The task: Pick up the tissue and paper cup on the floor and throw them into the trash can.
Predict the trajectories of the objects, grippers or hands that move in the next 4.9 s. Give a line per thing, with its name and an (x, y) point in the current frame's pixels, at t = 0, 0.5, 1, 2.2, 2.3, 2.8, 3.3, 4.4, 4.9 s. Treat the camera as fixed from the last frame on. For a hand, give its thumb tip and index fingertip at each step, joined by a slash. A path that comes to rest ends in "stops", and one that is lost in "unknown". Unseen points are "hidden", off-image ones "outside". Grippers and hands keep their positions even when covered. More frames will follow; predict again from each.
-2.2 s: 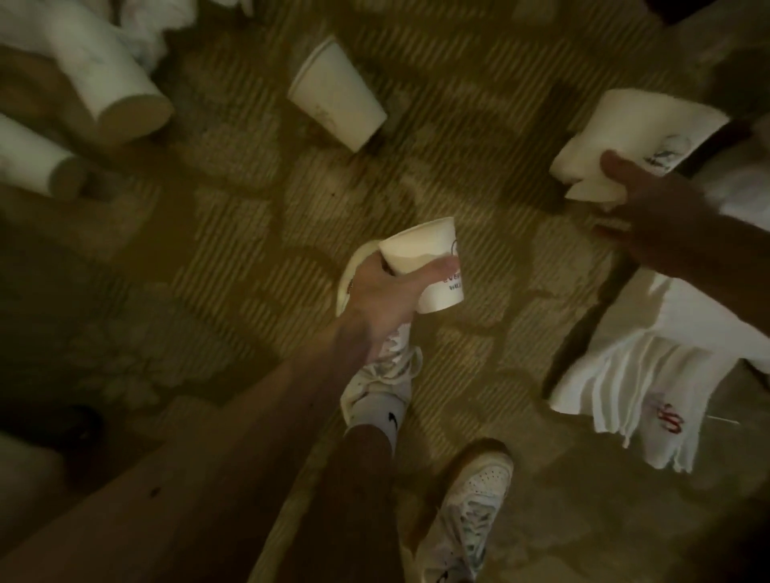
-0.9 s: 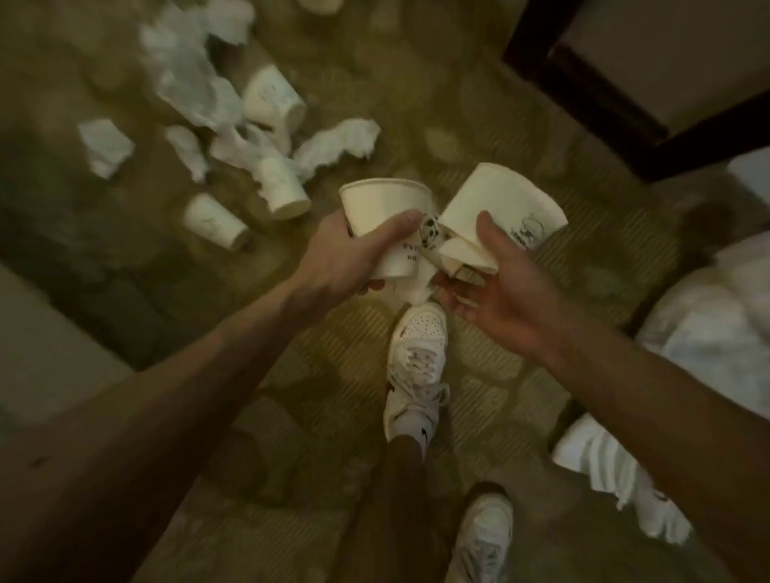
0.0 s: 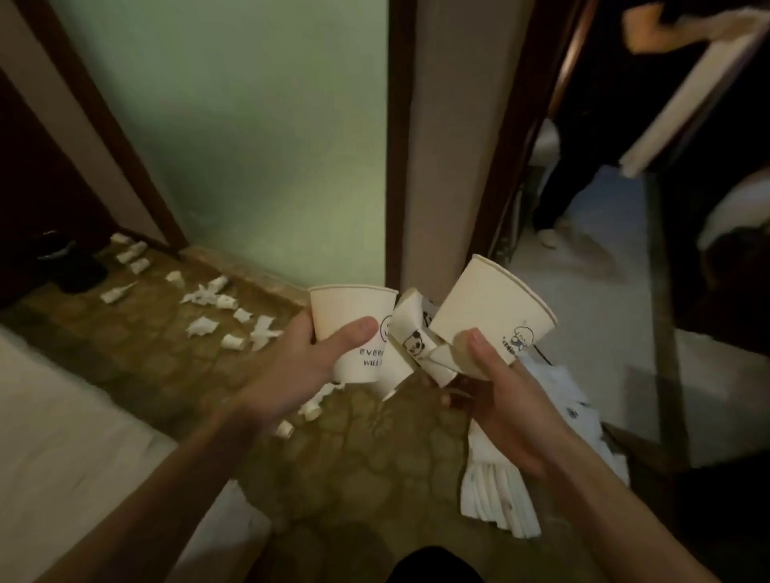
smiley paper cup: (354, 332) outside hidden hidden outside outside outside hidden hidden
bunch of crushed paper cups: (491, 317) outside hidden hidden hidden outside outside hidden hidden
panda paper cup: (413, 337) outside hidden hidden outside outside hidden hidden hidden
left hand: (383, 323)/(362, 311) outside unknown
right hand: (467, 334)/(447, 335) outside unknown

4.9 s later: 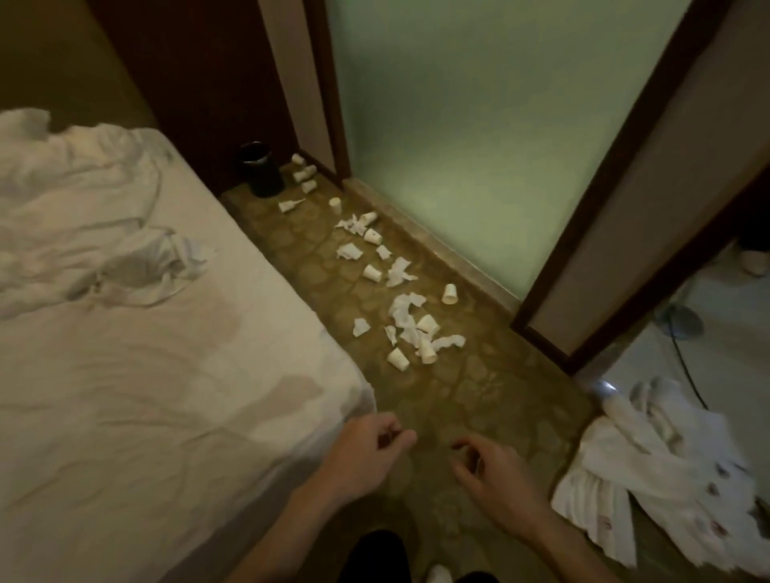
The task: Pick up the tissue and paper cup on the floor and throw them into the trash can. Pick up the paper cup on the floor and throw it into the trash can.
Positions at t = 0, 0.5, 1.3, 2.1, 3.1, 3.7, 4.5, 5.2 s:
paper cup with line drawing: (398, 359) (398, 359) (398, 359) (395, 360) (429, 351) (428, 349) (403, 203) (267, 45)
cartoon face paper cup: (427, 352) (427, 352) (427, 352) (427, 352) (427, 352) (415, 354) (391, 214) (257, 67)
smiley paper cup: (428, 326) (428, 326) (428, 326) (428, 326) (428, 326) (428, 330) (381, 188) (222, 38)
left hand: (417, 430)/(406, 448) (409, 301)/(403, 311) (411, 296)/(407, 298) (392, 352)/(392, 356) (425, 339)/(429, 343) (419, 334)/(436, 323) (384, 182)/(384, 192) (218, 19)/(229, 37)
right hand: (447, 461)/(445, 450) (431, 313)/(431, 313) (424, 296)/(425, 301) (390, 359)/(404, 355) (423, 339)/(427, 350) (424, 339)/(424, 347) (396, 192)/(397, 202) (257, 32)/(266, 49)

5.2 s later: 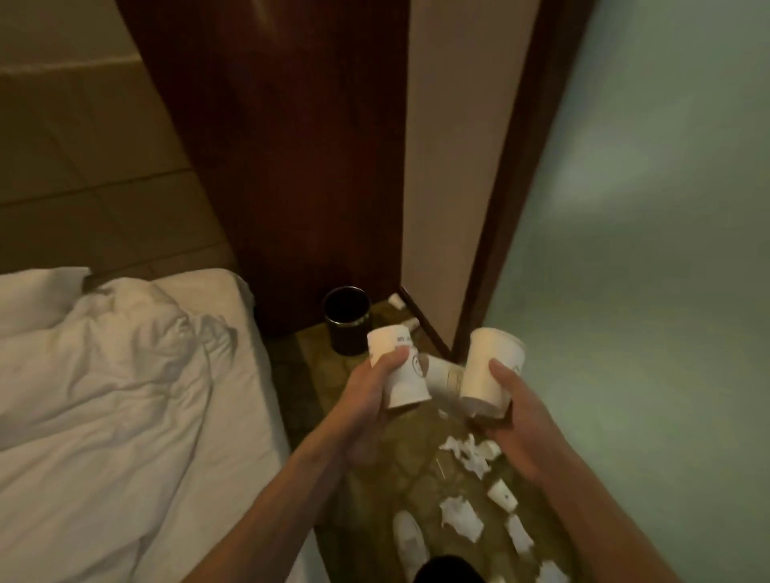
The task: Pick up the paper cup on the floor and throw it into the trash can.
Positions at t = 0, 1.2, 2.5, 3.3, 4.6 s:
paper cup with line drawing: (491, 371) (353, 247) (353, 302) hidden hidden
cartoon face paper cup: (443, 379) (338, 267) (343, 312) hidden hidden
smiley paper cup: (398, 364) (319, 243) hidden hidden hidden
smiley paper cup: (396, 301) (396, 301) (396, 301) (396, 301) (407, 349)
left hand: (410, 356)/(412, 355) (322, 218)/(322, 236) (344, 292)/(340, 302) (389, 296)/(390, 297) (416, 345)/(421, 342)
right hand: (486, 366)/(481, 370) (351, 237)/(357, 257) (354, 306)/(353, 315) (403, 302)/(400, 309) (399, 353)/(404, 346)

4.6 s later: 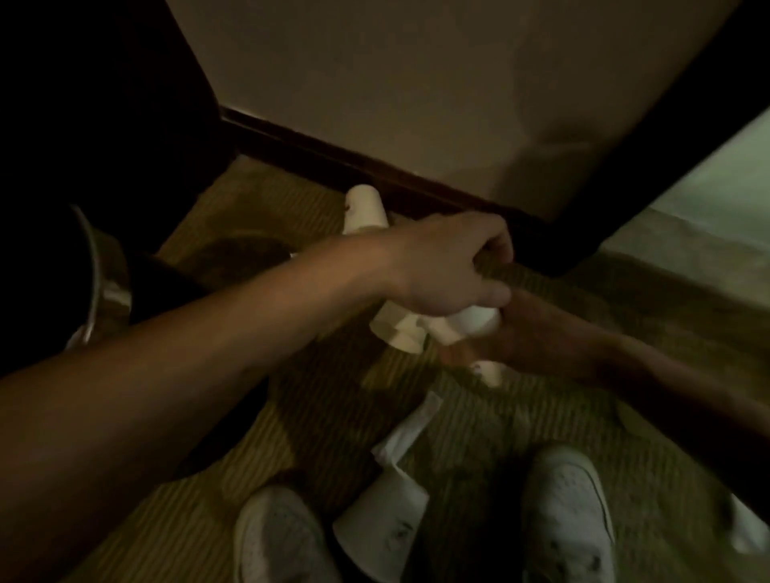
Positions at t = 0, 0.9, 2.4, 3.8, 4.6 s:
smiley paper cup: (463, 322) (468, 415) (464, 391) (533, 317) outside
koala paper cup: (401, 325) (401, 325) (401, 325) (425, 280) outside
cartoon print paper cup: (383, 523) (383, 523) (391, 418) (452, 334) outside
narrow tissue strip: (407, 429) (424, 413) hidden (483, 390) outside
left hand: (513, 282)/(512, 251) (417, 425)/(411, 425) (406, 378)/(381, 365) (487, 328)/(456, 278) unknown
right hand: (442, 360)/(434, 312) (443, 404)/(433, 402) (451, 404)/(414, 371) (545, 291)/(479, 289) unknown

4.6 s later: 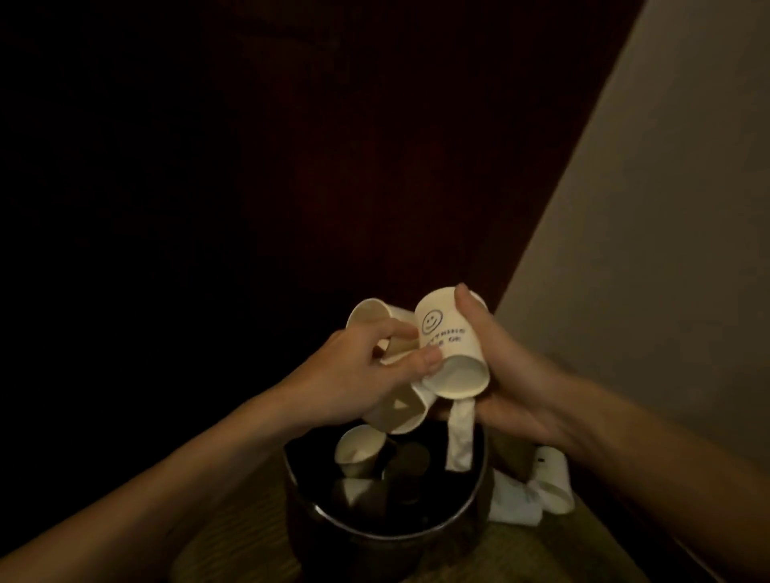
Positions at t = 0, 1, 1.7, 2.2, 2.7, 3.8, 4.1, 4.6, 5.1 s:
smiley paper cup: (452, 341) (429, 477) hidden hidden hidden hidden hidden hidden hidden
koala paper cup: (551, 480) (551, 480) (551, 480) (575, 507) (609, 547) (388, 467) hidden hidden hidden
smiley paper cup: (514, 500) hidden (517, 498) (513, 478) (588, 500) (376, 428) hidden hidden hidden
koala paper cup: (379, 323) (311, 475) (311, 475) (311, 475) (311, 475) hidden hidden hidden hidden
left hand: (448, 352)/(438, 334) (617, 511)/(608, 511) (525, 520)/(521, 502) (561, 532)/(533, 498) outside/(604, 512) (411, 493)/(409, 435) (429, 455)/(407, 440) outside outside
right hand: (451, 287)/(409, 328) (582, 444)/(572, 468) (568, 521)/(558, 495) (591, 504)/(605, 532) (637, 535)/(612, 538) (393, 454)/(402, 452) (449, 441)/(444, 428) outside outside

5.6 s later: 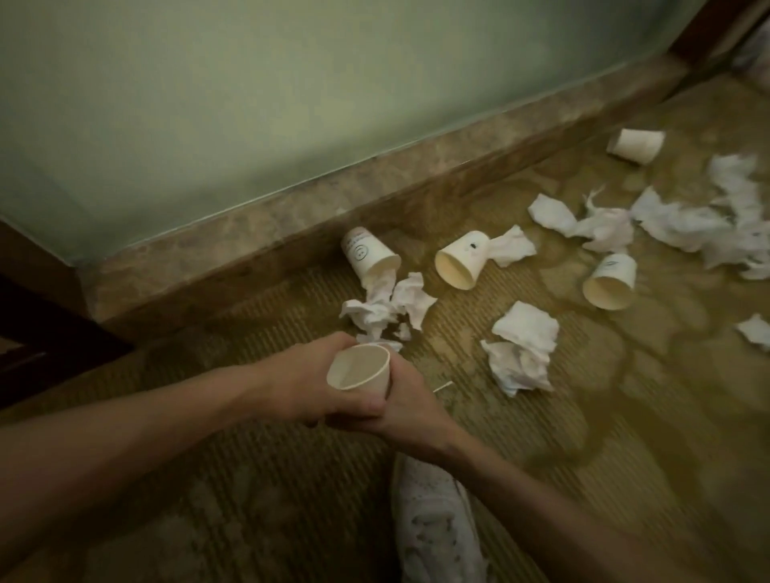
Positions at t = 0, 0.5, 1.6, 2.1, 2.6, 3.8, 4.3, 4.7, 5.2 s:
cartoon face paper cup: (359, 379) (594, 405) (571, 407) (533, 386) (515, 377) (455, 303) (456, 302) (463, 310) (459, 309)
crumpled white tissue: (521, 347) (521, 347) (510, 404) (478, 383) hidden hidden hidden hidden hidden
clump of white tissues: (389, 310) (389, 310) (389, 310) (389, 310) (389, 310) (388, 310) (408, 309) (423, 318) (370, 348)
cotton swab: (442, 387) (442, 387) (442, 387) (442, 387) (450, 382) hidden (334, 319) stops
left hand: (389, 409)/(373, 351) (542, 341)/(523, 304) (502, 371)/(504, 354) (496, 358)/(492, 380) (456, 379)/(443, 369) (369, 305)/(353, 329) (413, 310)/(399, 322) (428, 315)/(416, 329) (362, 309)/(358, 325)
right hand: (331, 421)/(350, 356) (564, 396)/(591, 379) (576, 387)/(544, 390) (553, 374)/(498, 368) (519, 355)/(484, 362) (448, 286)/(432, 289) (458, 280)/(421, 296) (470, 286)/(426, 304) (462, 285)/(423, 308)

